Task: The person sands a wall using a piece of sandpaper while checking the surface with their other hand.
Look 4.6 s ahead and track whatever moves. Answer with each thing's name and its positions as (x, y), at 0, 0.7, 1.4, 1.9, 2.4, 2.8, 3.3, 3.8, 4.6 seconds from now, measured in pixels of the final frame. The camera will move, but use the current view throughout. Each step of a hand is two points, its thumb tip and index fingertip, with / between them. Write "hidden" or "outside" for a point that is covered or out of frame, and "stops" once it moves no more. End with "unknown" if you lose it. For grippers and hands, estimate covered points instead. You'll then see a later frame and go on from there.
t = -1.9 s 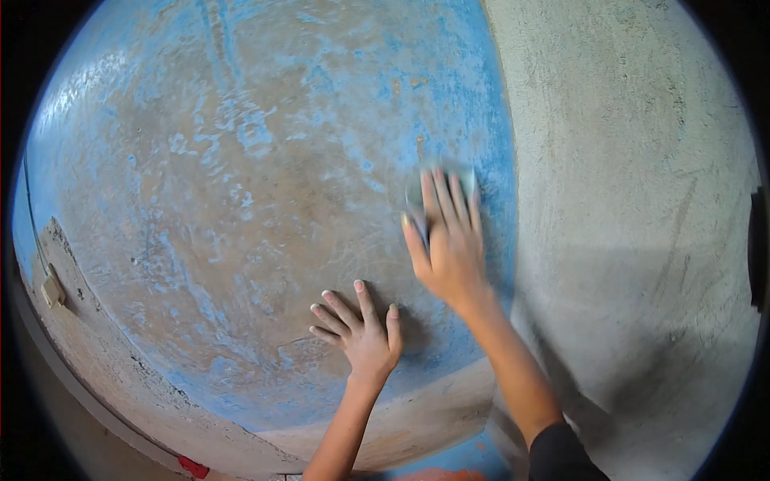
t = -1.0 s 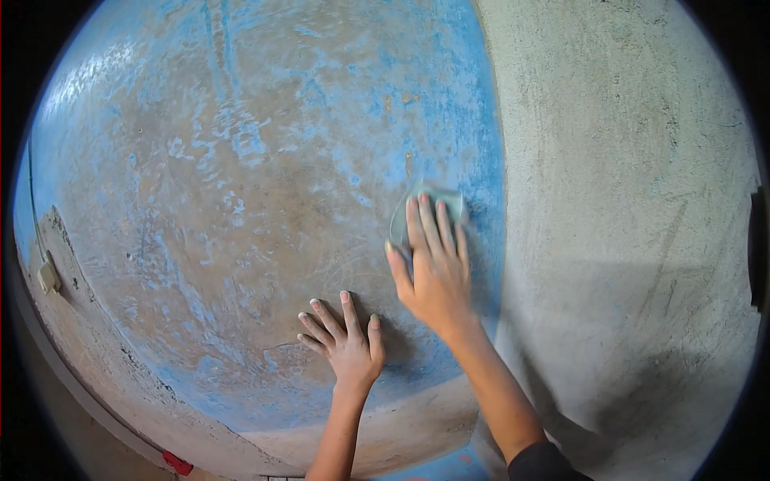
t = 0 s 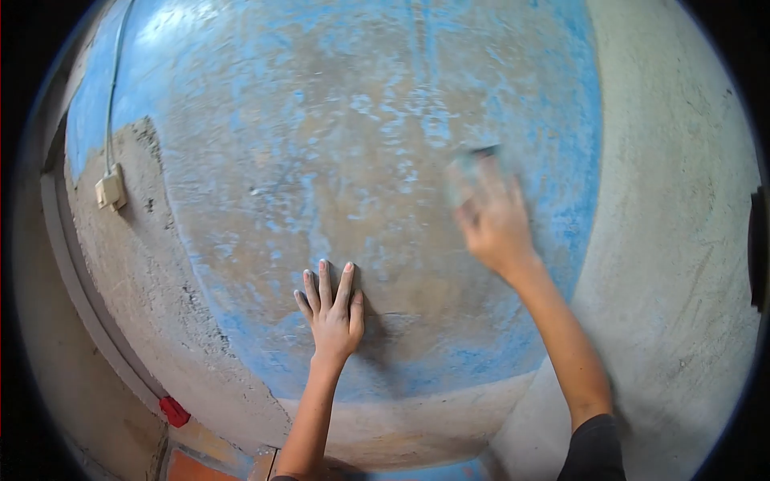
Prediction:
folded pale blue-green sandpaper: (475, 178) (250, 254) (378, 257) (407, 270) (483, 257) (519, 291) (508, 319) (464, 325) (317, 274)
left hand: (357, 296)/(346, 266) (257, 307)/(250, 280) (275, 321)/(261, 293) (294, 322)/(265, 292) (384, 319)/(355, 282) (452, 316)/(430, 283) (447, 338)/(433, 313) (417, 350)/(406, 327) (275, 356)/(261, 331)
right hand: (451, 224)/(441, 182) (263, 275)/(236, 244) (343, 293)/(340, 265) (383, 290)/(392, 258) (461, 279)/(467, 246) (487, 310)/(503, 284) (476, 332)/(498, 306) (436, 349)/(447, 317) (290, 307)/(306, 268)

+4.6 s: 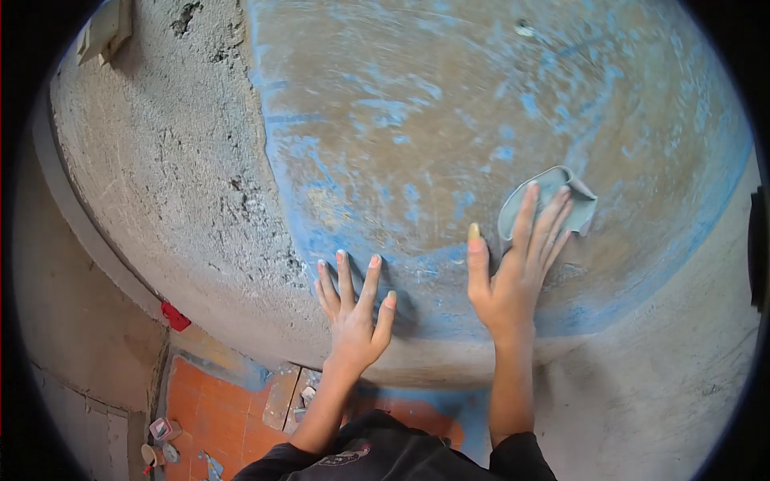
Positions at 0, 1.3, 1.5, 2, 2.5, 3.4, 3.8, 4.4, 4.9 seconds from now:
folded pale blue-green sandpaper: (546, 206) (584, 294) (623, 298) (608, 316) (623, 305) (617, 272) (508, 240) (412, 314) (507, 331)
left hand: (389, 299)/(372, 259) (516, 315)/(512, 275) unknown
right hand: (467, 240)/(526, 188) (548, 307)/(580, 286) (578, 302)/(606, 281) (588, 316)/(611, 301) (598, 307)/(622, 289) (582, 286)/(609, 256) (455, 283)/(476, 230) (386, 329)/(404, 296) (476, 331)/(508, 321)

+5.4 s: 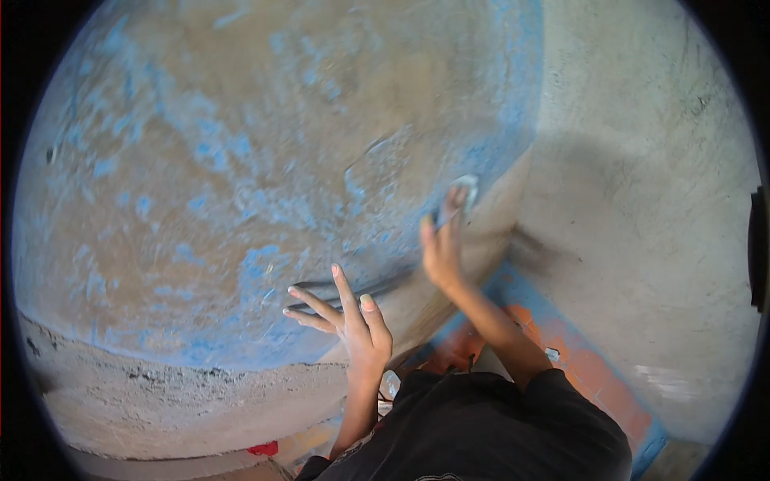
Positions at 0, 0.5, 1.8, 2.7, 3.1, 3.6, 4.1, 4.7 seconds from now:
folded pale blue-green sandpaper: (458, 198) (479, 140) (426, 97) (228, 292) (266, 227) (354, 284) (431, 213) (442, 214)
left hand: (366, 299)/(338, 267) (448, 197)/(417, 168) (411, 201)/(377, 183) (294, 337)/(265, 324) (304, 333)/(261, 326) (326, 326)/(277, 319) (347, 322)/(317, 302) (381, 272)/(348, 245)
right hand: (418, 225)/(447, 192) (457, 177)/(462, 131) (428, 150)/(399, 98) (248, 331)/(204, 307) (264, 308)/(238, 259) (347, 318)/(339, 283) (394, 254)/(414, 219) (408, 235)/(433, 209)

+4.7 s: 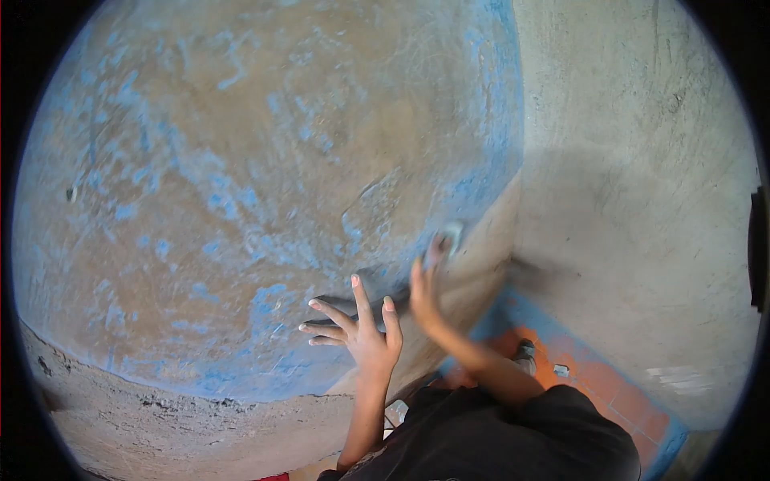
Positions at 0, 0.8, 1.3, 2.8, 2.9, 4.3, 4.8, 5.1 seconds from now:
folded pale blue-green sandpaper: (444, 243) (461, 32) (295, 8) (88, 238) (74, 182) (66, 201) (75, 212) (62, 201)
left hand: (386, 303)/(353, 279) (380, 135)/(354, 96) (187, 159)/(153, 112) (138, 308)/(91, 289) (140, 307)/(93, 288) unknown
right hand: (412, 266)/(435, 239) (447, 77)/(439, 31) (323, 56)/(278, 5) (137, 285)/(71, 239) (135, 259)/(71, 210) (134, 272)/(54, 213) (134, 277)/(61, 218) (135, 283)/(60, 229)

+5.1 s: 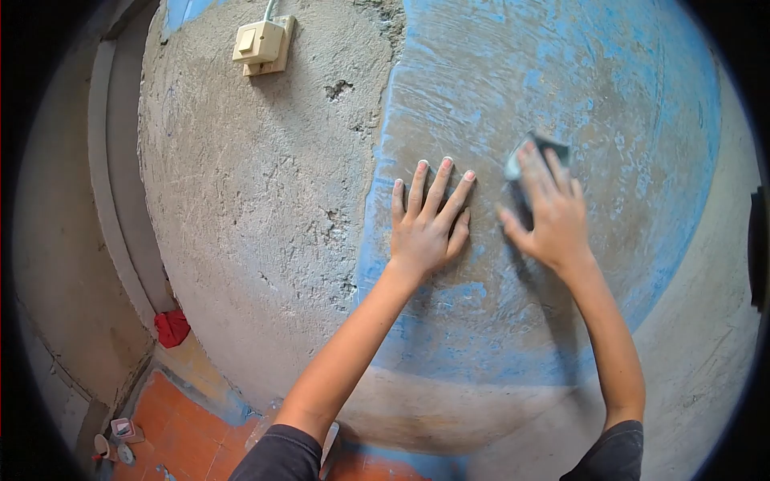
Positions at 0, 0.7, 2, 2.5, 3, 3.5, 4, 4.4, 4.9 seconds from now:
folded pale blue-green sandpaper: (538, 165) (538, 159) (584, 159) (586, 128) (532, 97) (516, 105) (543, 89) (529, 125) (559, 189)
left hand: (463, 215)/(468, 177) (461, 214)/(468, 177) (509, 197)/(519, 160) (500, 214)/(502, 174) (491, 225)/(491, 191) (489, 226)/(489, 194) (489, 227)/(494, 192) (475, 243)/(480, 209) (464, 255)/(466, 223)
right hand: (500, 219)/(518, 159) (509, 202)/(523, 145) (556, 193)/(570, 146) (546, 170)/(557, 121) (494, 141)/(513, 87) (486, 151)/(493, 91) (510, 129)/(516, 79) (515, 171)/(505, 123) (546, 223)/(540, 186)

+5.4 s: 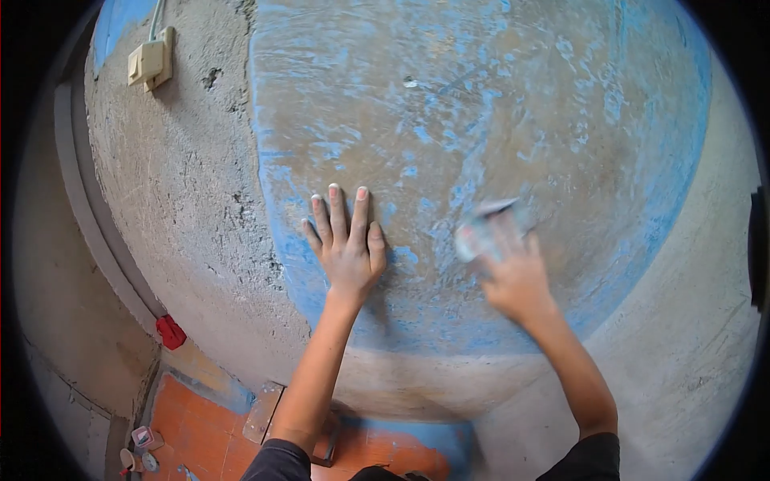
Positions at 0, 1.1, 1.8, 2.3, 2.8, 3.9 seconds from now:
folded pale blue-green sandpaper: (493, 233) (418, 194) (418, 171) (441, 194) (587, 252) (527, 281)
left hand: (371, 224)/(359, 191) (350, 217)/(352, 177) (350, 224)/(357, 186) (369, 237)/(365, 199) (449, 222)/(416, 173) (458, 306)/(449, 275)
right hand: (480, 267)/(468, 232) (378, 213)/(406, 173) (379, 194)/(408, 150) (409, 222)/(417, 176) (548, 264)/(564, 234) (500, 301)/(514, 268)

